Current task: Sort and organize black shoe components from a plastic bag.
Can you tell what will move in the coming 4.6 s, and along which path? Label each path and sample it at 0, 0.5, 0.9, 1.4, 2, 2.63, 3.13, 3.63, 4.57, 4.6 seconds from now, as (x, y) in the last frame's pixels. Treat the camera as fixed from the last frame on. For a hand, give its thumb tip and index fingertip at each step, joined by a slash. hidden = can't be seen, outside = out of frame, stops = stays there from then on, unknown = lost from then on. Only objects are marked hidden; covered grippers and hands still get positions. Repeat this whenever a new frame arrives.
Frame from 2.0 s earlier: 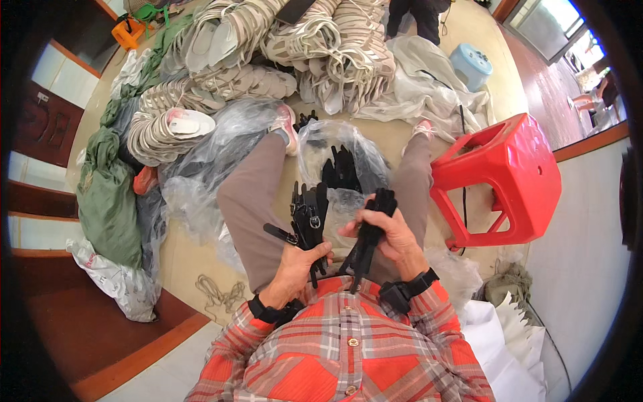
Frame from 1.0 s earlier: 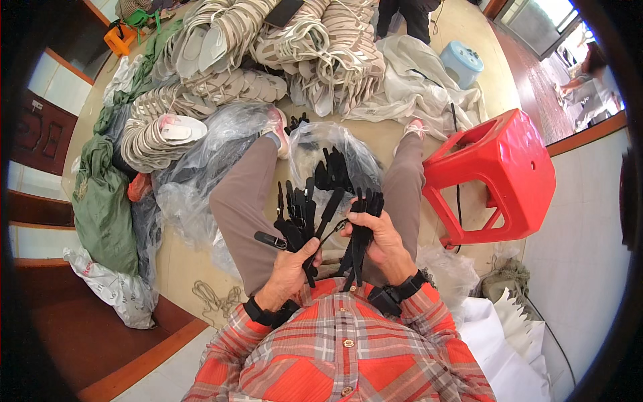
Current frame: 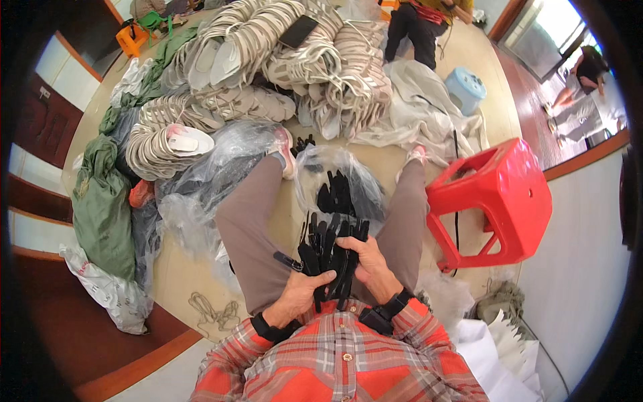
bunch of black buckle straps: (348, 257) (337, 133) (288, 123) (307, 156) (309, 152) (312, 145) stops
bunch of black buckle straps: (316, 253) (277, 229) (288, 234) (293, 232) (293, 226) (276, 207) (306, 250) (305, 254) (294, 247) (294, 247)
single black buckle strap: (288, 262) (274, 252) (266, 246) (270, 242) (270, 235) (254, 216) (275, 250) (270, 258) (265, 254) (265, 254)
left hand: (334, 272)/(330, 256) (298, 243)/(299, 239) (303, 249)/(300, 242) (303, 241)/(302, 248) (304, 234)/(304, 241) (283, 215)/(292, 212) (322, 261)/(331, 263) (323, 263)/(326, 248) (316, 259)/(317, 249) (316, 258)/(317, 249)
right hand: (341, 239)/(340, 229) (333, 138)/(330, 128) (294, 128)/(292, 118) (315, 163)/(321, 154) (307, 156)/(324, 139) (317, 159)/(316, 162) (367, 236)/(355, 243) (345, 234)/(335, 241) (320, 250)/(318, 246) (319, 251)/(317, 248)

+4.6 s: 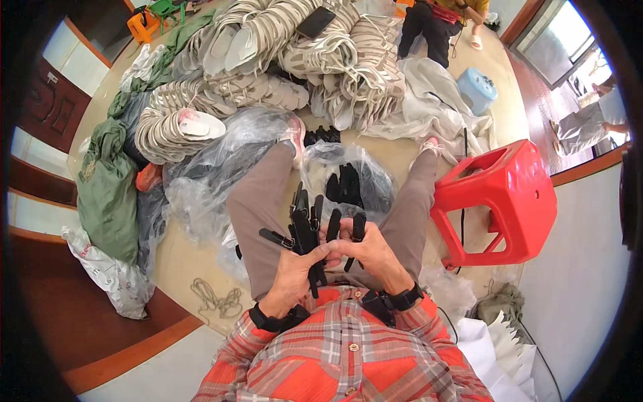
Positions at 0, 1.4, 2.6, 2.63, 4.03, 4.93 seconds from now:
bunch of black buckle straps: (305, 233) (315, 245) (346, 239) (349, 239) (361, 248) (353, 218)
single black buckle strap: (276, 239) (282, 246) (284, 239) (284, 240) (293, 240) (323, 222)
left hand: (327, 245)/(328, 236) (324, 257)/(331, 242) (325, 251)/(322, 239) (326, 251)/(323, 240) (321, 255)/(325, 234) (335, 235)/(339, 219)
right hand: (332, 237)/(329, 235) (356, 211)/(351, 215) (338, 232)/(337, 230) (338, 232)/(337, 230) (349, 236)/(347, 232) (341, 212)/(340, 212)

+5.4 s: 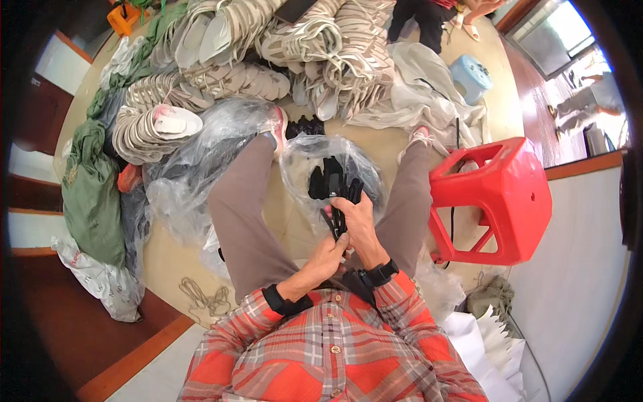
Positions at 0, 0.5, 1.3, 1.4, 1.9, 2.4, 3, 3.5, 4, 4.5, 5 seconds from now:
bunch of black buckle straps: (342, 213) (346, 216) (339, 125) (322, 122) (306, 135) stops
single black buckle strap: (330, 224) (328, 228) (296, 208) (301, 216) (306, 226) (303, 224) (306, 211) stops
clear plastic bag of black straps: (332, 176) (332, 176) (332, 176) (332, 176) (332, 176) (332, 176) (347, 183) (345, 176) stops
left hand: (344, 235)/(350, 244) (340, 239)/(343, 258) (302, 209)/(300, 217) (305, 217)/(303, 229) (312, 227)/(318, 235) (311, 226)/(316, 235) (315, 216)/(321, 214) (316, 215)/(322, 211) (312, 216)/(318, 217) stops
right hand: (334, 198)/(337, 192) (336, 227)/(325, 226) (355, 135)/(354, 128) (334, 133)/(336, 130) (300, 143)/(313, 142) (312, 134)/(322, 135) (382, 174)/(381, 173) (350, 153)/(349, 152) (348, 170)/(359, 168) (333, 176)/(349, 159) (345, 172)/(348, 173)

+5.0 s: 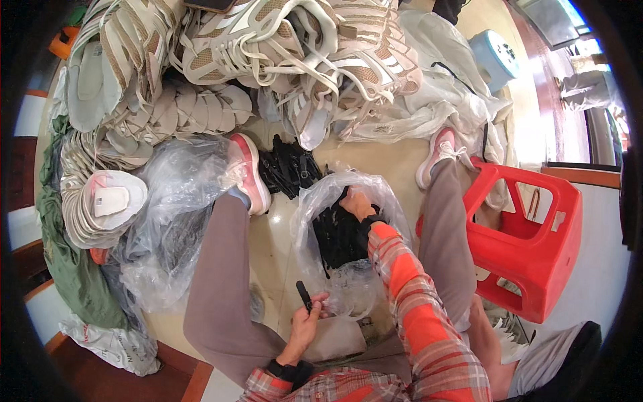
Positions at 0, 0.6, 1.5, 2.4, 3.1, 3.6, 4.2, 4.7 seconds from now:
single black buckle strap: (304, 296) (291, 294) (288, 360) (288, 396) hidden hidden hidden hidden
bunch of black buckle straps: hidden (366, 215) (367, 371) outside outside outside outside outside
left hand: (318, 301)/(326, 295) (306, 296)/(315, 291) (317, 374)/(324, 345) outside/(327, 387) outside outside outside/(350, 395) outside/(349, 396)
right hand: (342, 197)/(346, 196) (364, 209)/(361, 203) (362, 382)/(354, 369) outside/(366, 396) outside/(358, 393) outside/(365, 392) (379, 398)/(367, 393) outside/(356, 391)

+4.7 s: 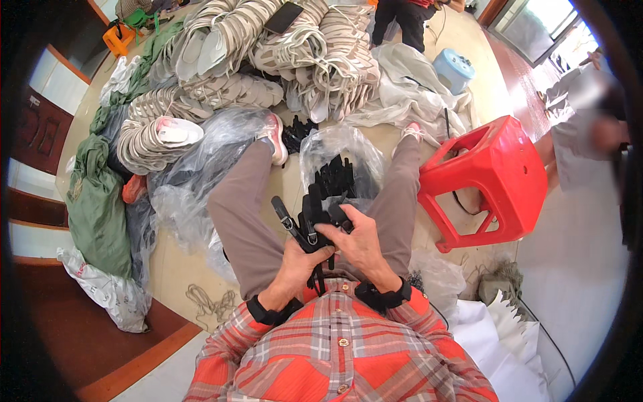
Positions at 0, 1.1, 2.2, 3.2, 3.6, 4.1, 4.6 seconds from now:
bunch of black buckle straps: (312, 231) (300, 236) (295, 228) (303, 235) (307, 234) (312, 236) (313, 237)
left hand: (331, 246)/(330, 236) (322, 247)/(324, 232) (316, 241)/(315, 234) (325, 248)/(323, 235) (330, 257)/(325, 240) (338, 261)/(329, 235) (325, 255)/(326, 235)
right hand: (324, 224)/(334, 207) (340, 221)/(337, 223) (327, 227)/(329, 225) (338, 214)/(338, 215) (356, 211)/(352, 209) (344, 210)/(348, 215) (324, 235)/(327, 225)

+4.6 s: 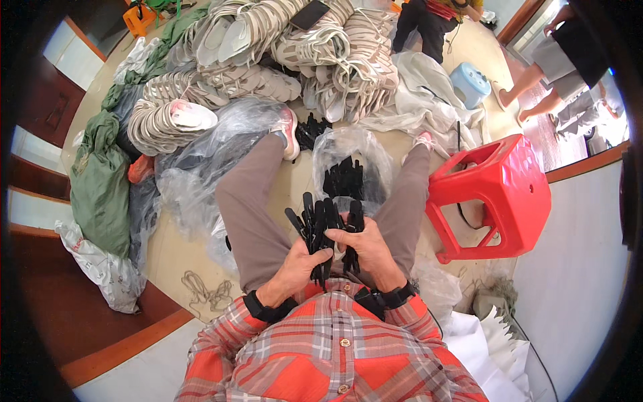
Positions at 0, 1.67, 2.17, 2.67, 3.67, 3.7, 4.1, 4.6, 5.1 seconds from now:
bunch of black buckle straps: (320, 233) (323, 234) (328, 230) (338, 233) (351, 229) (351, 229) (364, 234) (339, 229) (333, 200)
left hand: (331, 252)/(333, 232) (322, 241)/(323, 224) (328, 242)/(329, 230) (332, 246)/(332, 235) (331, 243)/(335, 243) (332, 245)/(335, 243) (327, 262)/(337, 248) (332, 230)/(339, 221) (345, 214)/(346, 214)
right hand: (332, 232)/(335, 223) (333, 234)/(336, 225) (332, 230)/(337, 219) (339, 227)/(340, 213) (345, 224)/(343, 213) (345, 225)/(342, 212) (355, 227)/(355, 216) (330, 220)/(341, 202) (347, 185)/(347, 185)

